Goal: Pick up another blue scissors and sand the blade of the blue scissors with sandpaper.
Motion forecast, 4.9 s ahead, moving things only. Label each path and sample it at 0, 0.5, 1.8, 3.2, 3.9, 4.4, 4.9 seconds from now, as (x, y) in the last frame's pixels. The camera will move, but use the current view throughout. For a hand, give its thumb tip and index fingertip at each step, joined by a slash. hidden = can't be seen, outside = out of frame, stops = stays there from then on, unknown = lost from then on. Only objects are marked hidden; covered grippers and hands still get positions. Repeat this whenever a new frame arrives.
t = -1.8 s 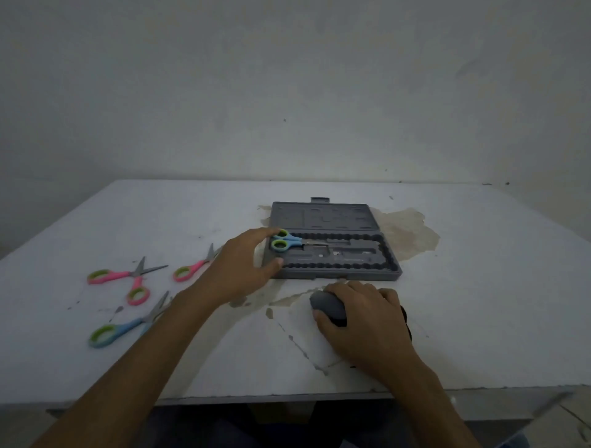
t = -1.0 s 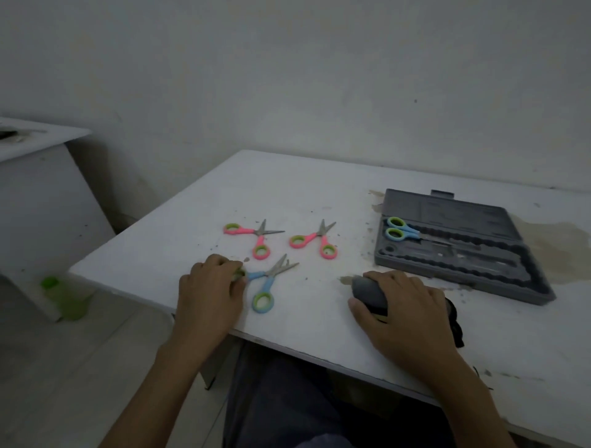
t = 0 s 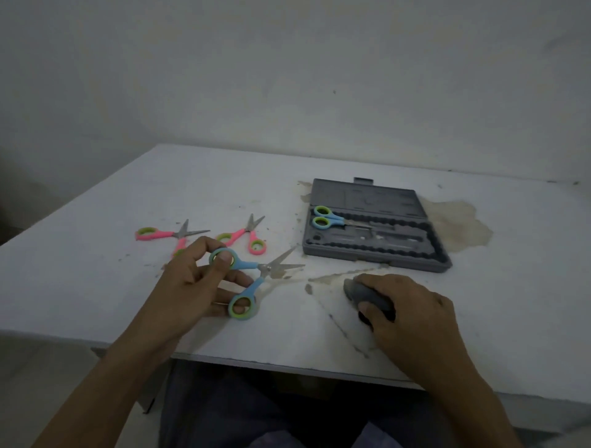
blue scissors with green-lined handles: (261, 271) (323, 263) (324, 267) (326, 268) (328, 270) (319, 264) (317, 263)
dark gray sanding cloth: (371, 298) (405, 299) (366, 283) (351, 298) (369, 284) (342, 289) (336, 295)
left hand: (232, 250)/(235, 262) (296, 243)/(299, 252) (295, 245)/(297, 257) (295, 245)/(298, 259) (298, 246)/(302, 256) stops
right hand: (360, 296)/(361, 267) (386, 303)/(398, 290) (350, 283)/(360, 257) (340, 291)/(346, 266) (351, 280)/(360, 253) (329, 287)/(331, 260) (329, 287)/(332, 259)

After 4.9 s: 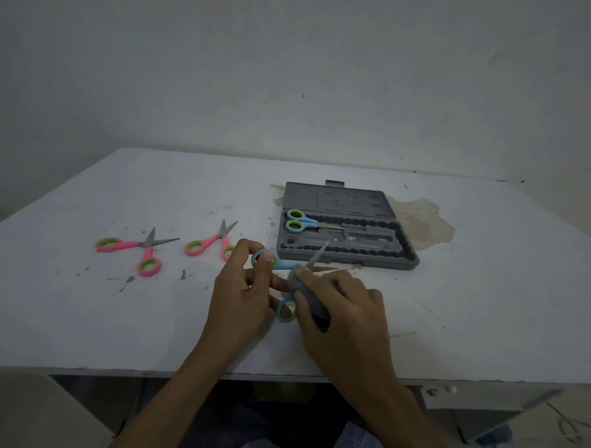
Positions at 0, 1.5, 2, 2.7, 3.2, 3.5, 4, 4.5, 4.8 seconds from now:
blue scissors with green-lined handles: (292, 267) (292, 277) (298, 278) (296, 281) (291, 277) (293, 273) stops
dark gray sanding cloth: (311, 298) (321, 277) (315, 273) (322, 275) (317, 288) (315, 291) (336, 289) (319, 295) (382, 295)
left hand: (270, 252)/(274, 259) (274, 252)/(278, 262) (276, 254)/(283, 263) (274, 253)/(279, 264) (270, 251)/(275, 262) (266, 249)/(272, 261) (258, 245)/(268, 259) stops
right hand: (304, 291)/(306, 263) (308, 288)/(303, 252) (313, 287)/(315, 264) (320, 297)/(307, 266) (309, 304)/(300, 277) (305, 303)/(299, 278) (324, 293)/(325, 266) (309, 296)/(308, 271) (368, 286)/(375, 264)

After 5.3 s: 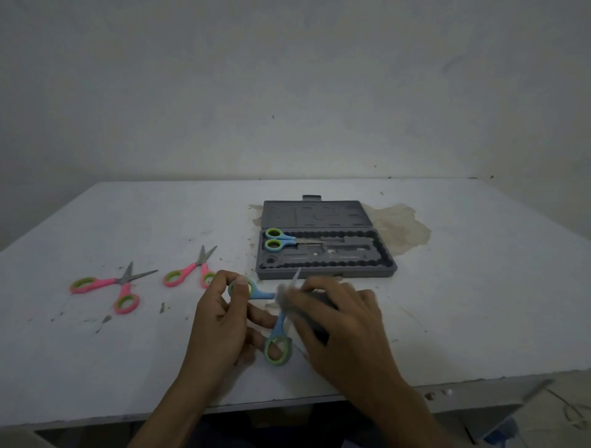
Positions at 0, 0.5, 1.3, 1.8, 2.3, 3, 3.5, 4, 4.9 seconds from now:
blue scissors with green-lined handles: (277, 298) (276, 297) (282, 296) (283, 295) (285, 298) (305, 308) (306, 299) (305, 292) (306, 318)
dark gray sanding cloth: (312, 312) (309, 319) (350, 307) (367, 308) (329, 308) (378, 312) (379, 324) (368, 323) (368, 321)
left hand: (244, 275)/(254, 291) (242, 275)/(252, 289) (241, 276)/(250, 289) (247, 278)/(255, 289) (250, 285)/(256, 294) (277, 320)/(285, 309) (285, 326)/(289, 321) (284, 322)/(286, 310) (288, 283)/(295, 280)
right hand: (294, 314)/(286, 288) (293, 318)/(288, 290) (338, 301)/(339, 279) (352, 296)/(358, 267) (312, 308)/(313, 280) (377, 281)/(367, 269) (375, 288)/(360, 286) (359, 298)/(351, 286) (359, 301)/(353, 290)

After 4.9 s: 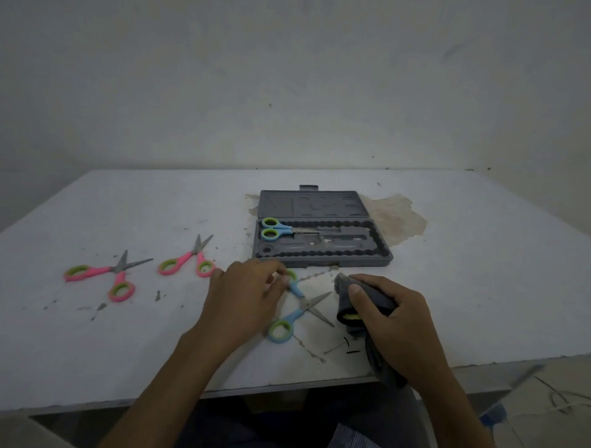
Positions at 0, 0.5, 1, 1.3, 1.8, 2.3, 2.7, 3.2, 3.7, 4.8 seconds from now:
blue scissors with green-lined handles: (302, 306) (292, 303) (299, 292) (298, 290) (295, 293) (287, 310) (301, 300) (296, 289) (296, 292) (296, 294)
dark gray sanding cloth: (363, 309) (366, 308) (376, 306) (381, 312) (331, 317) (314, 314) (334, 304) (344, 318) (345, 319) (327, 326)
left hand: (285, 271)/(291, 269) (272, 299)/(280, 290) (273, 287)/(277, 277) (272, 278)/(274, 278) (274, 280)/(276, 277) (280, 284)/(283, 280) (278, 283)/(281, 280) (269, 280)/(272, 276) stops
right hand: (355, 289)/(349, 278) (361, 291)/(355, 279) (367, 295)/(370, 286) (363, 311)/(377, 291) (312, 318)/(311, 292) (305, 322)/(301, 295) (318, 305)/(317, 280) (329, 317)/(331, 285) (328, 319)/(330, 291) (310, 324)/(310, 296)

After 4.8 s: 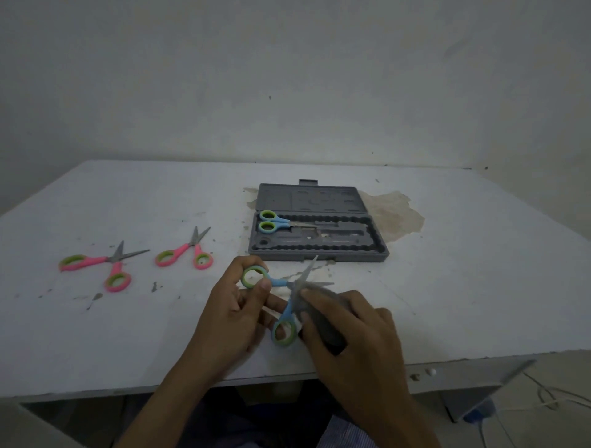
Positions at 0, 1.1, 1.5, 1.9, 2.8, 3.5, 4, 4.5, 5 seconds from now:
blue scissors with green-lined handles: (293, 286) (292, 291) (282, 303) (296, 304) (297, 291) (277, 286) (296, 295) (287, 290) (291, 278)
dark gray sanding cloth: (323, 318) (319, 290) (357, 276) (324, 301) (341, 293) (380, 285) (335, 301) (364, 287) (330, 272)
left hand: (267, 275)/(271, 271) (285, 284)/(291, 267) (268, 284)/(279, 277) (282, 298)/(297, 273) (275, 285)/(281, 270) (254, 281)/(261, 269) (273, 292)/(283, 278) (262, 282)/(268, 271) (269, 273)/(273, 276)
right hand: (306, 316)/(306, 288) (310, 293)/(317, 285) (346, 278)/(339, 254) (315, 306)/(319, 300) (326, 277)/(320, 266) (359, 272)/(357, 276) (310, 290)/(310, 291) (342, 276)/(338, 270) (309, 288)/(303, 253)

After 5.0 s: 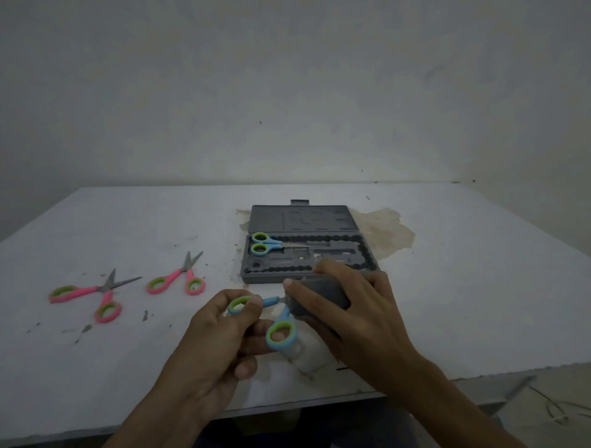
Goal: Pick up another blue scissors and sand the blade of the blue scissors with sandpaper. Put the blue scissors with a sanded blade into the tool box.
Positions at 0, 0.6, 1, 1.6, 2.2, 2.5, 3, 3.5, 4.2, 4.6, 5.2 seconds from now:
blue scissors with green-lined handles: (282, 303) (302, 307) (295, 318) (317, 317) (284, 282) (295, 281) (294, 255) (323, 232) (322, 243) stops
dark gray sanding cloth: (319, 295) (348, 296) (354, 288) (351, 305) (314, 295) (340, 309) (363, 305) (361, 303) (362, 303) (363, 300) (265, 309)
left hand: (260, 298)/(264, 301) (274, 307)/(275, 310) (279, 294)/(283, 279) (299, 298)/(308, 287) (276, 264)/(277, 255) (276, 266)/(276, 256) (282, 256)/(279, 248) (316, 224)/(311, 220) (321, 250)/(317, 239) (312, 266)/(304, 255) (173, 277)/(173, 277)
right hand: (300, 312)/(292, 278) (339, 294)/(339, 274) (330, 295)/(316, 261) (328, 305)/(322, 301) (308, 303)/(297, 277) (330, 316)/(316, 299) (356, 307)/(349, 293) (352, 304)/(349, 288) (353, 303)/(348, 287) (355, 305)/(363, 290) (256, 320)/(261, 295)

